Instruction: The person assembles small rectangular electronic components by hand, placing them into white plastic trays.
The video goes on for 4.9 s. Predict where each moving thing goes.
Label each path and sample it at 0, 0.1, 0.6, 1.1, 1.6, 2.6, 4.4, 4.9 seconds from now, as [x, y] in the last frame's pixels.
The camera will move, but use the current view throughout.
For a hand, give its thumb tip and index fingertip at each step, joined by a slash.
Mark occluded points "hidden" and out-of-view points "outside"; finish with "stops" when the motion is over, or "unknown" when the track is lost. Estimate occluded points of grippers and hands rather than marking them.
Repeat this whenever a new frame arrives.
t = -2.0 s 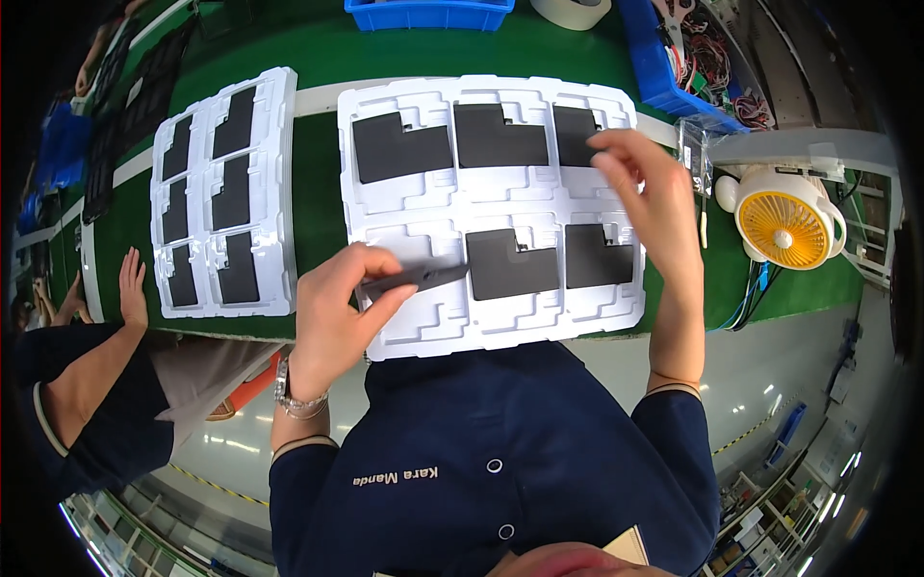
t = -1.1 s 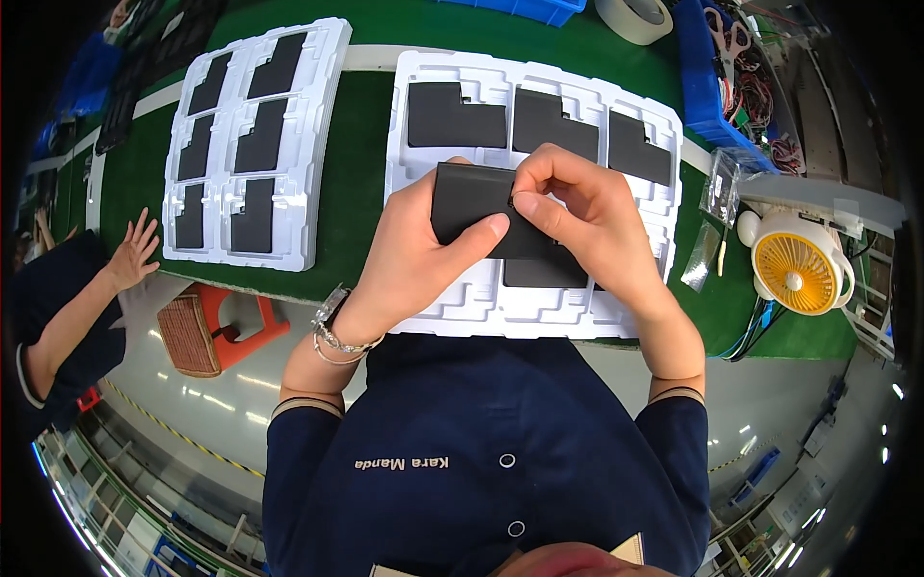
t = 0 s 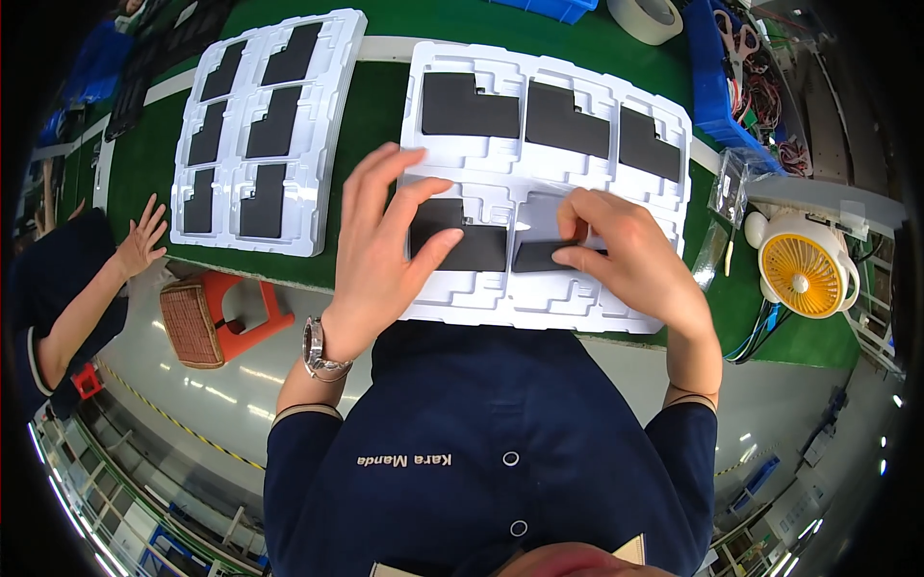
black L-shaped component: [459, 241] [477, 264] [477, 264] [477, 264] [477, 264] [477, 264] [477, 264] [466, 255]
black L-shaped component: [546, 255] [530, 243] [484, 207] [486, 215] [506, 230] hidden [534, 247] [554, 257]
black L-shaped component: [621, 267] [621, 267] [621, 267] hidden hidden [536, 246] [624, 267] [650, 261]
left hand: [447, 227]/[442, 186] [477, 256]/[473, 200] [498, 214]/[490, 206] [504, 223]/[487, 210] [509, 219]/[497, 188] [560, 272]/[548, 233] [403, 202]/[384, 151] [379, 227]/[346, 148]
right hand: [565, 261]/[578, 237] [553, 245]/[569, 220] [524, 199]/[526, 194] [519, 205]/[513, 204] [550, 237]/[552, 227] [554, 241]/[566, 213] [663, 268]/[667, 255] [669, 243]/[699, 216]

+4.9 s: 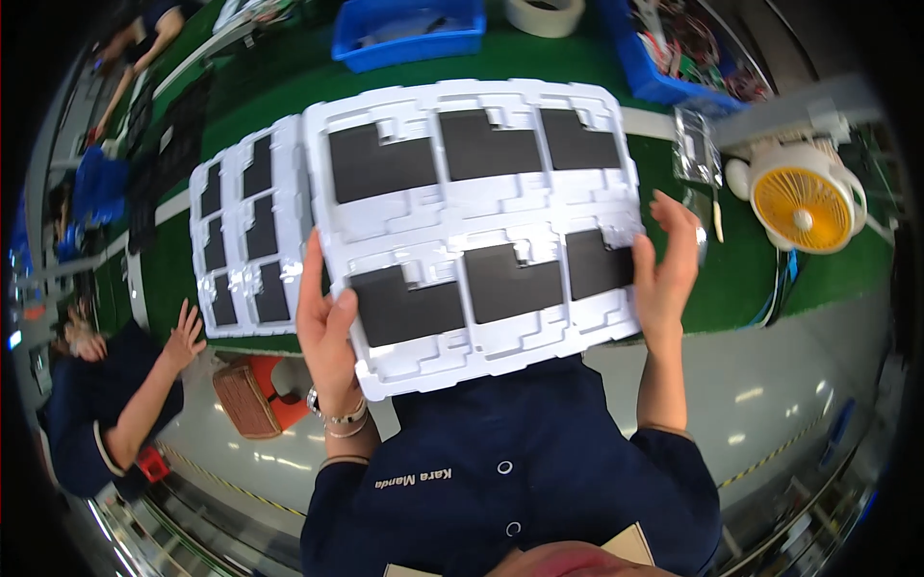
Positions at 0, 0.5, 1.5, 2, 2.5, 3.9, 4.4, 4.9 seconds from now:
white plastic tray: [474, 231] [266, 198] [245, 223] [249, 230] stops
black L-shaped component: [404, 306] [266, 286] [270, 278] [275, 288] stops
black L-shaped component: [511, 284] [284, 203] [260, 216] [264, 225] stops
black L-shaped component: [599, 264] [312, 123] [257, 156] [261, 163] stops
black L-shaped component: hidden [398, 177] [398, 177] [398, 177] [398, 177] [408, 238] [409, 234] [410, 228]
left hand: [352, 295]/[317, 237] [230, 321]/[220, 295] [322, 268]/[290, 245] [327, 286]/[296, 260] [330, 275]/[284, 252] [421, 236]/[417, 234] [422, 229]/[414, 226] [418, 221]/[416, 220]
right hand: [638, 235]/[658, 198] [668, 217]/[669, 199] [655, 207]/[651, 196] [659, 204]/[653, 195] [608, 205]/[602, 190] [440, 222]/[441, 217] [436, 212]/[444, 217] [440, 204]/[444, 200]

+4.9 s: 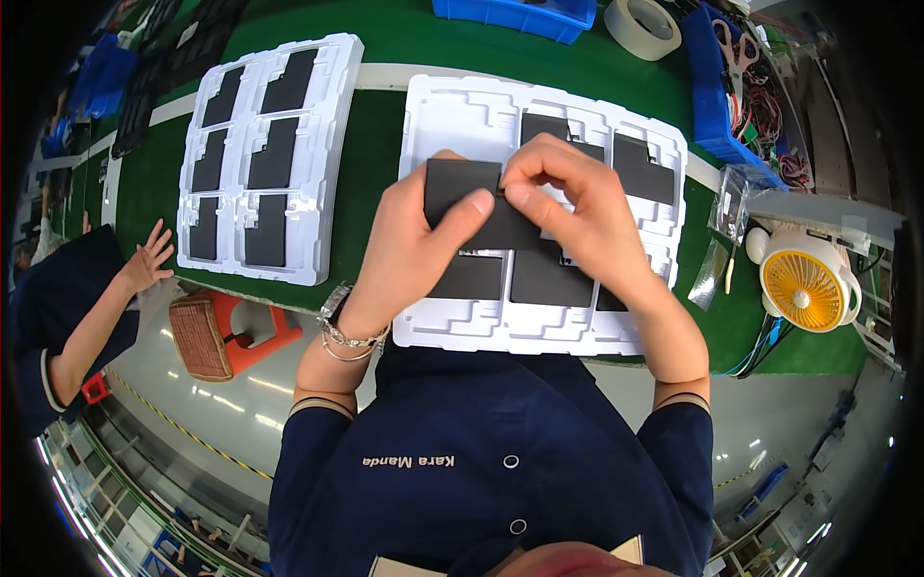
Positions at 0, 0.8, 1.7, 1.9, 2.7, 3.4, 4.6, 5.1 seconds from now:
black L-shaped component: [476, 205] [466, 142] stops
black L-shaped component: [557, 137] [558, 160] [486, 199] [484, 198] [576, 153] [552, 158] stops
black L-shaped component: [642, 172] [642, 172] [642, 172] [642, 172] [621, 181] [593, 192] [505, 211] [641, 171]
left hand: [482, 198]/[473, 195] [441, 133]/[452, 98] [505, 201]/[489, 194] [503, 197]/[488, 185] [534, 222]/[531, 155] [568, 228]/[565, 183] [519, 218]/[506, 204] [435, 292]/[425, 238]
right hand: [514, 188]/[515, 184] [568, 145]/[583, 132] [522, 186]/[522, 188] [518, 186]/[516, 187] [597, 147]/[601, 151] [600, 174]/[616, 156] [553, 209]/[555, 198] [677, 165]/[678, 153]

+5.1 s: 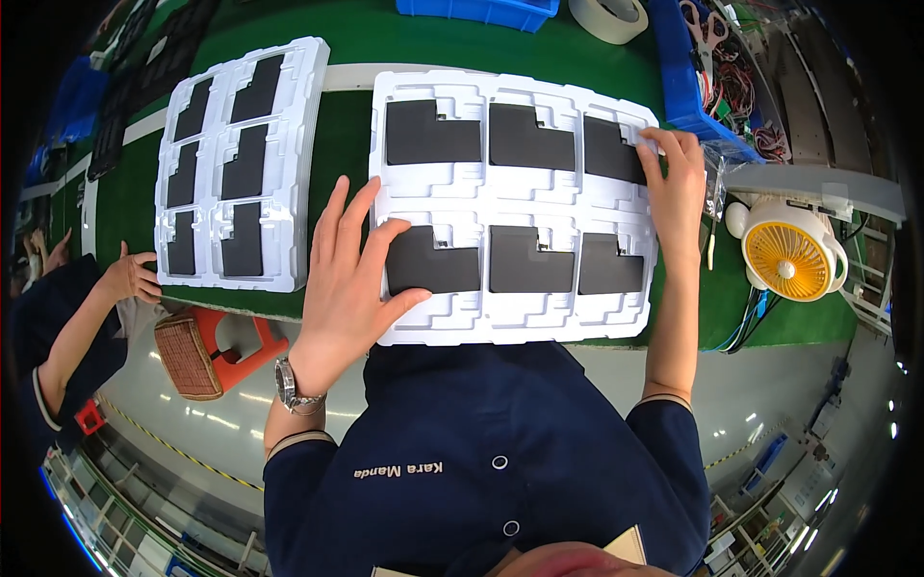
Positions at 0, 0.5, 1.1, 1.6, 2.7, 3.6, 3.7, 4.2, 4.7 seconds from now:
black L-shaped component: [432, 263] [444, 227] [463, 228] [462, 228] hidden [444, 268] stops
black L-shaped component: [530, 263] [530, 263] [530, 263] [530, 263] [458, 253] [454, 242] [455, 242] [540, 264] [553, 275]
left hand: [414, 289]/[400, 235] [439, 220]/[424, 200] [486, 234]/[467, 227] [484, 233]/[465, 227] [475, 252]/[463, 233] [478, 232]/[460, 220] [477, 233]/[461, 222] [487, 296]/[497, 232] [489, 336]/[513, 284]
right hand: [650, 145]/[651, 132] [498, 244]/[498, 217] [502, 219]/[506, 217] [499, 219]/[498, 219] [494, 213]/[498, 198] [491, 218]/[498, 219] [488, 220]/[495, 221] [567, 250]/[572, 246] [609, 255]/[618, 231]

